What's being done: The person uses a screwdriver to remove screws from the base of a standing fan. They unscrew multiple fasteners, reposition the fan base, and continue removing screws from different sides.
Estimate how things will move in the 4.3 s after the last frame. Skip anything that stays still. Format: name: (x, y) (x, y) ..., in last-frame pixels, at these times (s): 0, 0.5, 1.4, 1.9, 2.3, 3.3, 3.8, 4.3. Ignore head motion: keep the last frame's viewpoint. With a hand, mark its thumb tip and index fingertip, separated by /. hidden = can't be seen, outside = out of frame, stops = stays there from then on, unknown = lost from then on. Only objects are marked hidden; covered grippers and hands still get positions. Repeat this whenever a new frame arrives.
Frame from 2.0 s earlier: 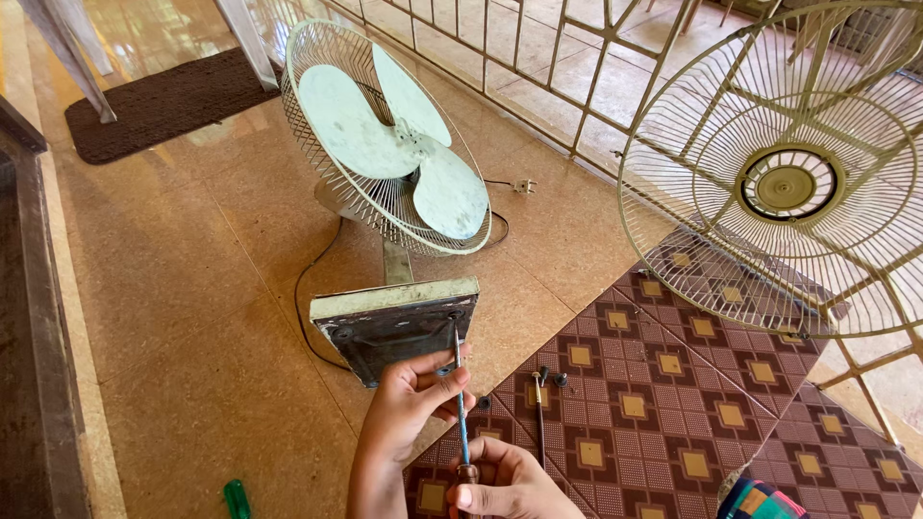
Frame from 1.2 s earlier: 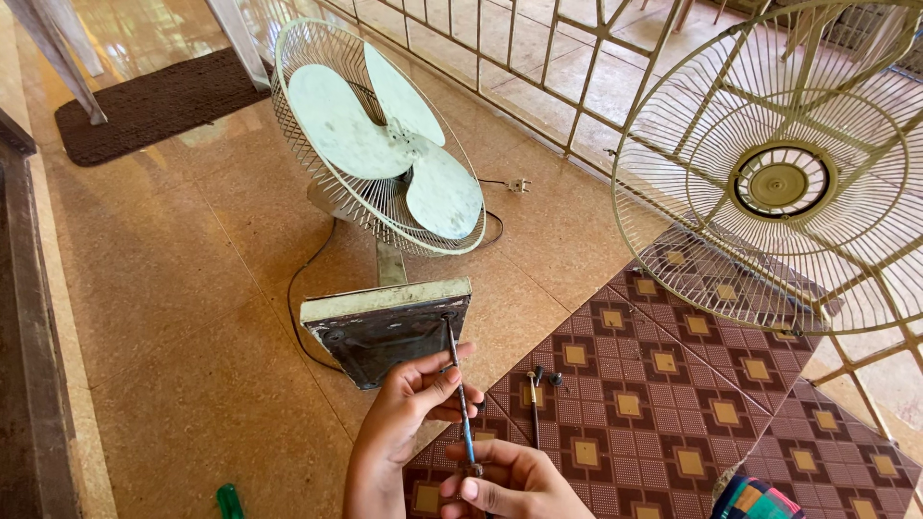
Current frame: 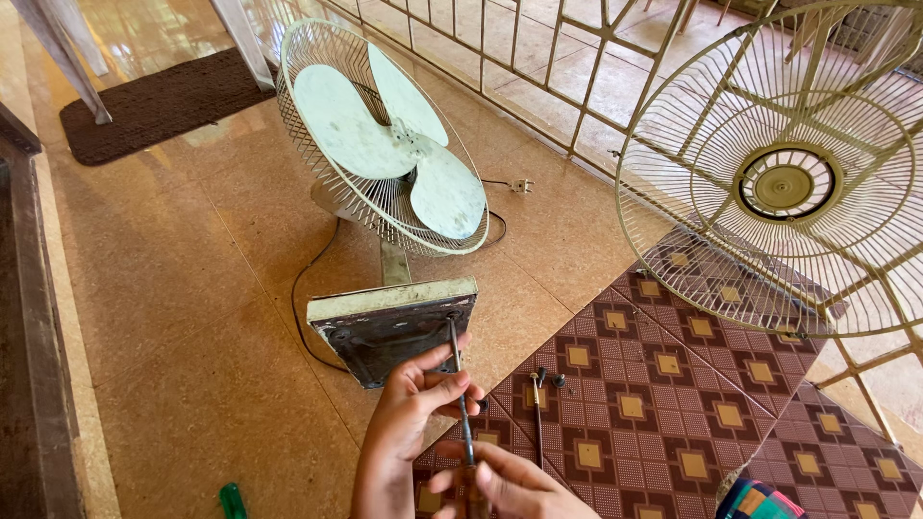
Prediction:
brown-handled screwdriver: (467, 437) (463, 437) (461, 438) (464, 451) (473, 460) (477, 460) (479, 465) (482, 470)
small metal screw: (451, 319) (450, 319) (456, 319) (456, 319) (447, 328) (457, 323) (465, 328) (468, 330)
left hand: (465, 379)/(466, 342) (463, 378)/(461, 340) (467, 386)/(470, 356) (465, 382)/(470, 355) (448, 338)/(436, 329) (455, 330)/(445, 340) (472, 331)/(462, 343) (473, 340)/(459, 340)
right hand: (490, 474)/(456, 460) (479, 490)/(444, 464) (457, 484)/(452, 463) (464, 502)/(450, 486) (483, 507)/(489, 484) (479, 480)/(487, 459) (485, 490)/(490, 467) (488, 497)/(492, 470)

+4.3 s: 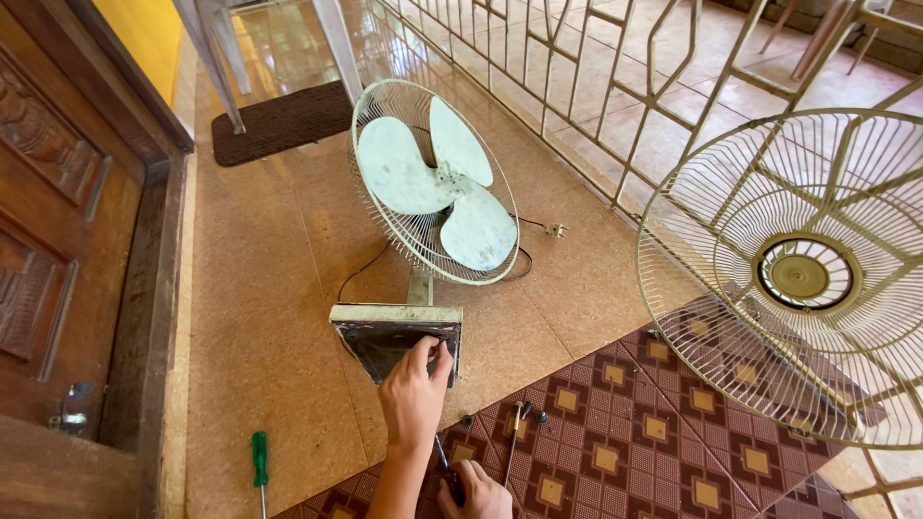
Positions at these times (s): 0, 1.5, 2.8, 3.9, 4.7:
small metal screw: (440, 340) (429, 444) (475, 423) (475, 422) (480, 428)
left hand: (440, 348)/(431, 346) (435, 448)/(422, 449) (471, 432)/(470, 416) (473, 428)/(478, 416) (432, 388)/(432, 381)
right hand: (443, 485)/(454, 465) (464, 426)/(466, 400) (490, 428)/(490, 413) (509, 431)/(511, 424) (463, 481)/(472, 475)

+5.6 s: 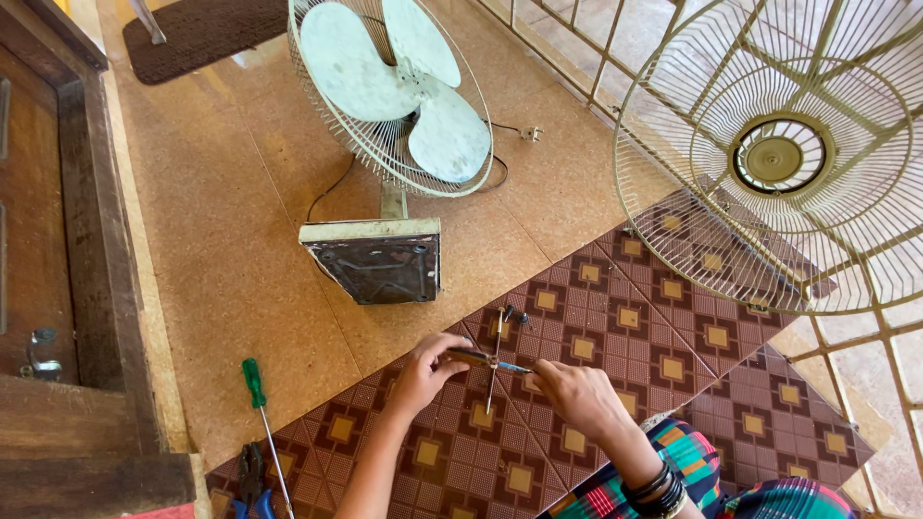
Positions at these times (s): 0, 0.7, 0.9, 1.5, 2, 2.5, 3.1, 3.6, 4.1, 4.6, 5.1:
brown-handled screwdriver: (502, 365) (513, 350) (507, 354) (511, 351) (512, 346) (513, 351) (508, 360) (512, 351) (519, 342) (513, 351) (514, 355)
left hand: (470, 365)/(469, 346) (471, 342)/(460, 338) (472, 343)/(461, 342) (472, 344)/(463, 340) (472, 343)/(464, 340) (473, 346)/(464, 346) (470, 350)/(465, 349) (473, 347)/(466, 341) (480, 355)/(464, 332) (478, 342)/(467, 340) (477, 345)/(465, 343)

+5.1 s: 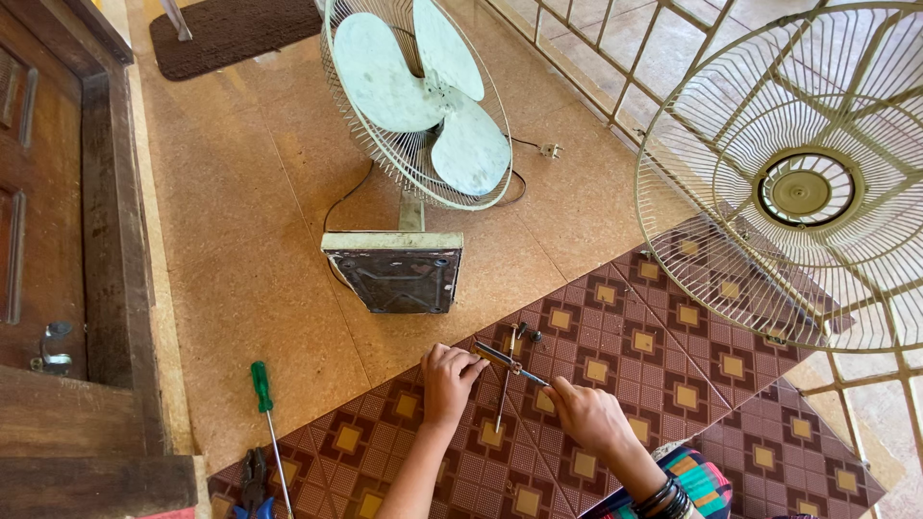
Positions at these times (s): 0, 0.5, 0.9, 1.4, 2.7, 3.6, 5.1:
brown-handled screwdriver: (524, 372) (525, 368) (525, 369) (532, 358) (481, 378) (481, 378) hidden
small black rubber foot: (482, 359) (483, 358) (480, 360) (483, 361) (476, 342) (452, 293) hidden
small metal screw: (483, 357) (483, 357) (480, 357) (483, 359) (476, 341) (450, 286) hidden
left hand: (489, 361)/(476, 359) (487, 362)/(479, 358) (486, 364)/(476, 362) (491, 374)/(475, 346) (475, 352)/(481, 340) (437, 274)/(431, 263) (433, 280)/(428, 268)
right hand: (549, 390)/(563, 400) (548, 389)/(560, 403) (549, 396)/(561, 404) (551, 381)/(555, 375) (476, 362)/(480, 337) (452, 308)/(462, 293) (453, 287)/(451, 273)

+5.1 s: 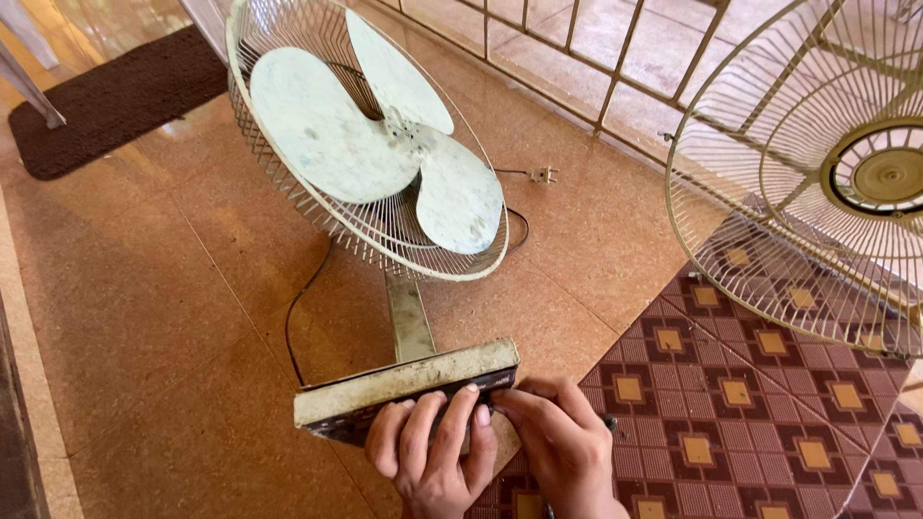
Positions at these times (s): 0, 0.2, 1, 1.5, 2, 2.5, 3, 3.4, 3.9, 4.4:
right hand: (512, 410)/(507, 393) (506, 411)/(518, 396) (525, 439)/(521, 421) (519, 424)/(522, 420) (502, 415)/(528, 404) (492, 412)/(520, 400) (509, 390)/(514, 401) (525, 380)/(501, 419) (502, 410)/(511, 396) (491, 415)/(514, 391)

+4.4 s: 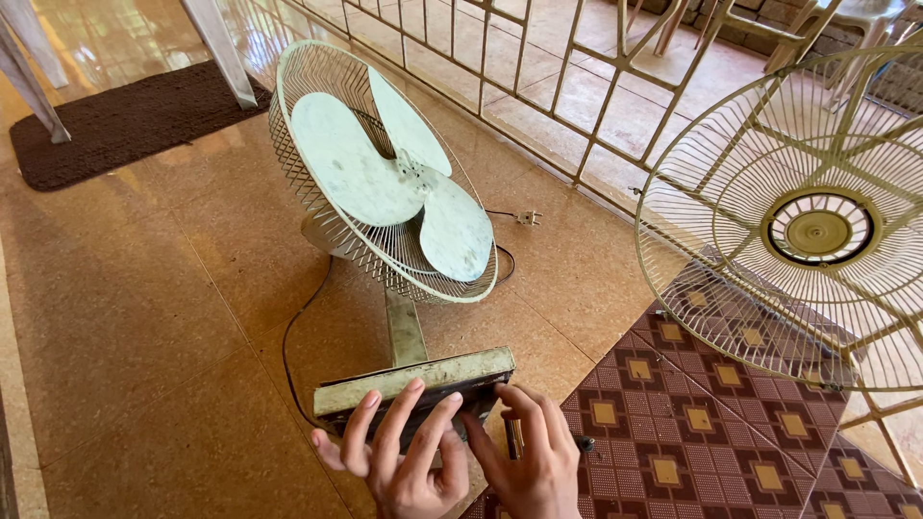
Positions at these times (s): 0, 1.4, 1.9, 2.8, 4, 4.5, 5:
brown-handled screwdriver: hidden (525, 504) (559, 514) outside outside stops
left hand: (443, 422)/(455, 400) (483, 432)/(496, 424) (480, 453)/(492, 467) (490, 449)/(502, 432) (506, 472)/(520, 464) (503, 477)/(521, 461) (506, 479)/(521, 455)
right hand: (481, 416)/(503, 394) (504, 482)/(537, 458) (546, 460)/(562, 449) outside outside outside outside

